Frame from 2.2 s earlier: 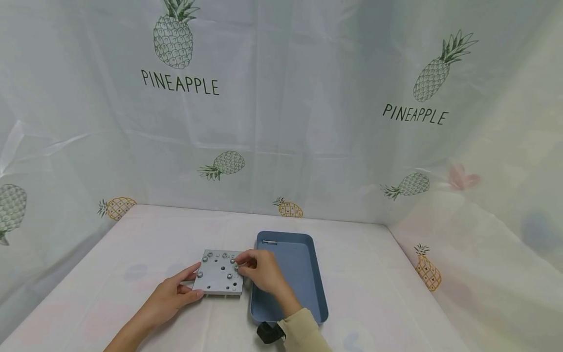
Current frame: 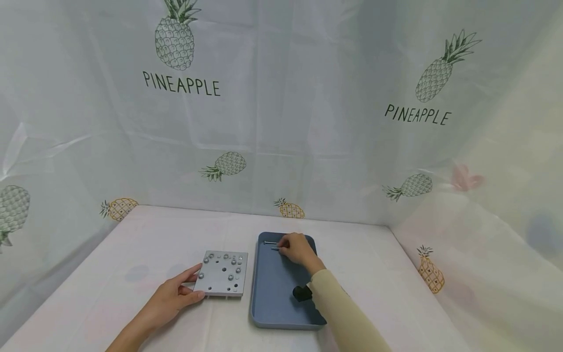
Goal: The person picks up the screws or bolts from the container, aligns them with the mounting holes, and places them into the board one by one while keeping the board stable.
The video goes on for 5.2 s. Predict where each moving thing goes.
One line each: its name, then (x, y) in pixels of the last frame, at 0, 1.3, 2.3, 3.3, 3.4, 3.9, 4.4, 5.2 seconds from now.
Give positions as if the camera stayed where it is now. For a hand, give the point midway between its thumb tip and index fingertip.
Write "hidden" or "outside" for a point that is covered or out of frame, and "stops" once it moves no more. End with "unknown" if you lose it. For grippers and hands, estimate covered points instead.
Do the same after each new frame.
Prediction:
silver screw: (276, 248) (274, 251) (266, 257) (251, 270) (250, 271) (242, 276) (237, 281) (236, 283)
right hand: (280, 252) (276, 250) (266, 259) (250, 272) (249, 274) (240, 281) (236, 285) (235, 289)

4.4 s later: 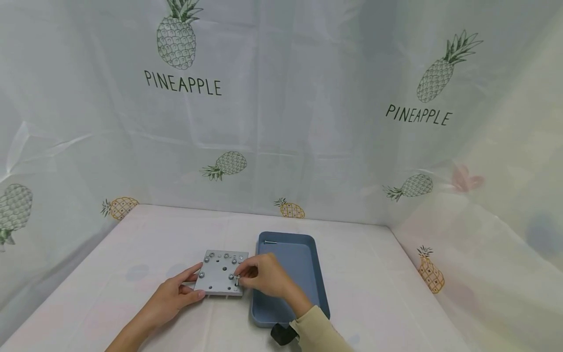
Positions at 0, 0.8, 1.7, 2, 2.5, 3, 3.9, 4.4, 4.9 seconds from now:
right hand: (236, 284) (236, 288) (253, 265) (266, 248) (270, 248) (269, 249) (269, 254) stops

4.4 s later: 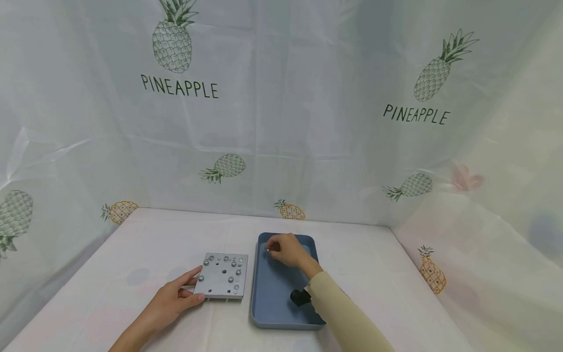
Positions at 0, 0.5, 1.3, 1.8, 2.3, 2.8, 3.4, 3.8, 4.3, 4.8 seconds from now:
silver screw: (268, 252) (266, 252) (259, 257) (254, 262) (246, 269) (238, 275) (231, 283) (228, 283) (228, 286) (228, 290)
right hand: (268, 255) (264, 254) (258, 260) (252, 267) (245, 273) (236, 280) (228, 288) (226, 289) stops

